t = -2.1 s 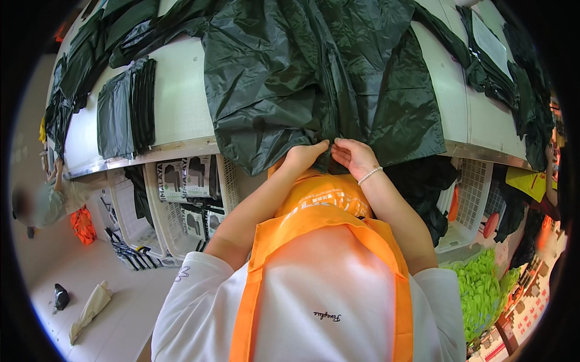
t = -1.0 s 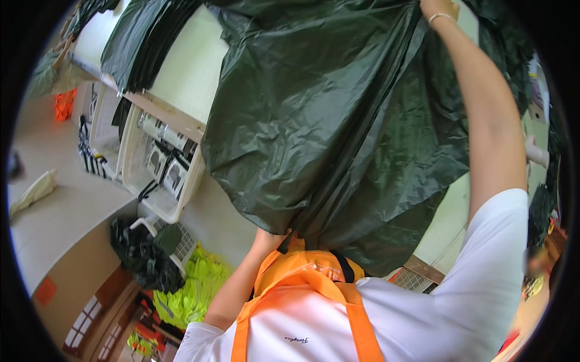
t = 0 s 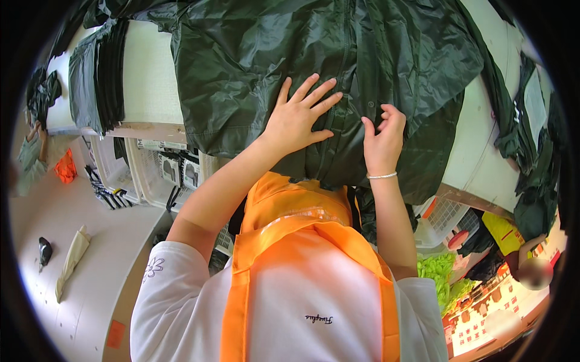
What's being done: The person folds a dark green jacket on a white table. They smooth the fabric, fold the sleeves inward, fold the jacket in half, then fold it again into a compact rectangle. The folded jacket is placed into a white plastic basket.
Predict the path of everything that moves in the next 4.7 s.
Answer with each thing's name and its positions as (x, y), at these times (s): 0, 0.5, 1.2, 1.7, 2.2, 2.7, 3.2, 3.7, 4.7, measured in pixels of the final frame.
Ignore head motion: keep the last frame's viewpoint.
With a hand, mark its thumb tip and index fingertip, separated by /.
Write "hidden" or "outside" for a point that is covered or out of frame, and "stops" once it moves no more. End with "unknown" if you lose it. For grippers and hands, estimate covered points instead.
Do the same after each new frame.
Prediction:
dark green jacket: (322, 72) (325, 71) (324, 62) (319, 44) (304, 21) (315, 9) (322, 3) outside (326, 9)
right hand: (365, 120)/(378, 109) (341, 122)/(343, 120) (342, 134)/(341, 136) (379, 138)/(376, 129) outside outside outside outside outside

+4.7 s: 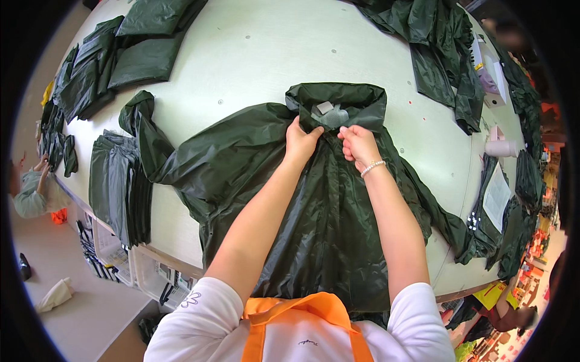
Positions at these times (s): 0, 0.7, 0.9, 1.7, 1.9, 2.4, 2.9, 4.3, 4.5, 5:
dark green jacket: (322, 195) (323, 191) (321, 197) (310, 187) (312, 189) (314, 201) (325, 208) (335, 212) (326, 214) (329, 211)
left hand: (322, 127)/(314, 118) (320, 118)/(312, 113) (317, 107)/(317, 111) (316, 203)/(306, 209) (312, 202)/(308, 211) (265, 252)/(259, 231) (263, 201)/(250, 178) (276, 244)/(268, 226) (253, 238)/(241, 217) (283, 284)/(277, 292)
right hand: (339, 127)/(339, 136) (345, 271)/(352, 275) (354, 331)/(358, 332) (323, 208)/(325, 208) (314, 210)/(318, 208) (348, 251)/(365, 236) (382, 221)/(402, 208) (332, 243)/(338, 235) (367, 264)/(387, 251) (326, 283)/(338, 275)

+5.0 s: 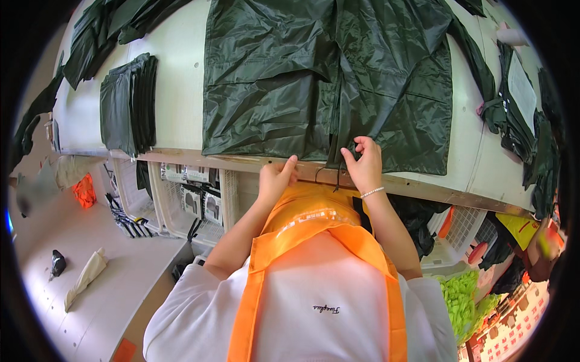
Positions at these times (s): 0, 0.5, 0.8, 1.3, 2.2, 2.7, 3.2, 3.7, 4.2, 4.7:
dark green jacket: (331, 63) (323, 69) (340, 67) (345, 79) (330, 72) (323, 79) (330, 89) (333, 89) (346, 82) (359, 79)
pink thread snips: (480, 110) (480, 110) (480, 110) (447, 113) (323, 134) (331, 147) (468, 115) (477, 156) (477, 156) (475, 143)
left hand: (294, 157)/(290, 171) (296, 145)/(311, 143) (307, 154)/(309, 149) (303, 148)/(301, 151) (316, 134)/(310, 133) (315, 136)/(312, 134) (306, 152)/(306, 150) (318, 161)/(317, 160) (310, 164)/(312, 172) (304, 166)/(305, 161)
right hand: (344, 152)/(357, 140) (346, 150)/(355, 146) (368, 152)/(369, 142) (478, 96)/(481, 102) (320, 120)/(319, 110) (333, 130)/(327, 123) (461, 109)/(465, 106) (329, 172)/(340, 167) (323, 178)/(320, 173) (463, 138)/(469, 134)

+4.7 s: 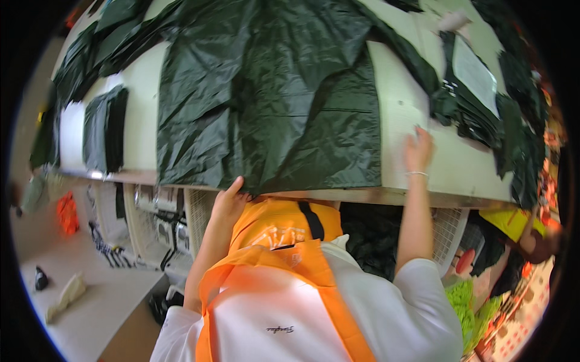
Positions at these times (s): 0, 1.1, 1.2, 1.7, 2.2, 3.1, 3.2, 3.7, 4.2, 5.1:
dark green jacket: (272, 91) (200, 65) (200, 65) (193, 52) (237, 60) (234, 84) (234, 87) (227, 78) stops
pink thread snips: (417, 134) (117, 85) (103, 88) (103, 101) (104, 124) (134, 145) (133, 148) (116, 157) (134, 125) (131, 140)
left hand: (239, 180)/(243, 176) (221, 162)/(211, 135) (216, 165)/(208, 138) (175, 165)/(166, 144) (139, 107)/(133, 92) (166, 141)/(170, 134) (161, 146)/(168, 143) (157, 130)/(167, 133) (171, 139)/(173, 133) (167, 139)/(170, 134)
right hand: (408, 136)/(415, 130) (141, 89)/(139, 86) (122, 81)/(124, 82) (118, 57)/(122, 51) (149, 103)/(153, 111) (179, 139)/(181, 143) (180, 140)/(182, 146) (166, 141)/(158, 134) (179, 115)/(183, 107) (173, 132)/(179, 125)

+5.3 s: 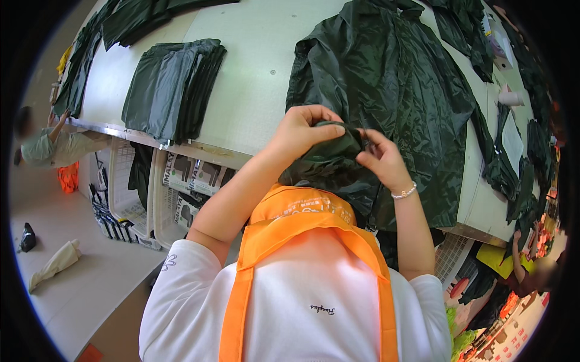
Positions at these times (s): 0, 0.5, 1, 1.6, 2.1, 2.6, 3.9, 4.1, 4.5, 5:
dark green jacket: (385, 104) (383, 110) (379, 111) (382, 110) (377, 104) (397, 140) (427, 132) (417, 124) (426, 136) (417, 137)
pink thread snips: (371, 148) (390, 136) (412, 124) (398, 156) (355, 158) (437, 181) (459, 216) (473, 210) (473, 199) (465, 191)
left hand: (336, 128)/(338, 122) (294, 91)/(285, 89) (307, 94)/(302, 86) (319, 133)/(316, 126) (326, 146)/(322, 143) (315, 187)/(329, 148) (449, 166)/(445, 158) (442, 162)/(445, 165) (452, 191)/(453, 179) (447, 188)/(447, 183)
right hand: (354, 151)/(357, 140) (317, 153)/(337, 152) (384, 118)/(397, 124) (381, 161)/(394, 143) (347, 163)/(356, 155) (428, 179)/(437, 169) (451, 212)/(463, 203) (464, 204)/(472, 196) (465, 193)/(468, 185) (461, 192)/(458, 195)

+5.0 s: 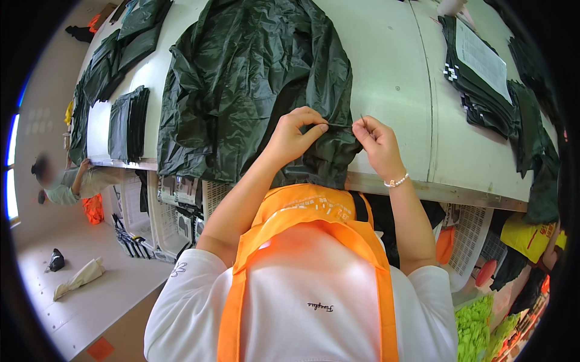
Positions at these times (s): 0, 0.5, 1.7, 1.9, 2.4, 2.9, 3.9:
pink thread snips: (365, 124) (373, 123) (358, 127) (361, 124) (356, 123) (384, 116) hidden
left hand: (323, 128)/(324, 123) (338, 128)/(338, 128) (339, 120)/(338, 118) (338, 113)/(340, 114) (341, 115)/(341, 115) (267, 137)/(265, 135) (326, 88)/(319, 82)
right hand: (354, 128)/(356, 134) (358, 126)/(355, 130) (359, 132)/(362, 128) (358, 130)/(364, 124) (356, 128)/(362, 125) (364, 114)/(371, 112) (349, 122)/(359, 124)

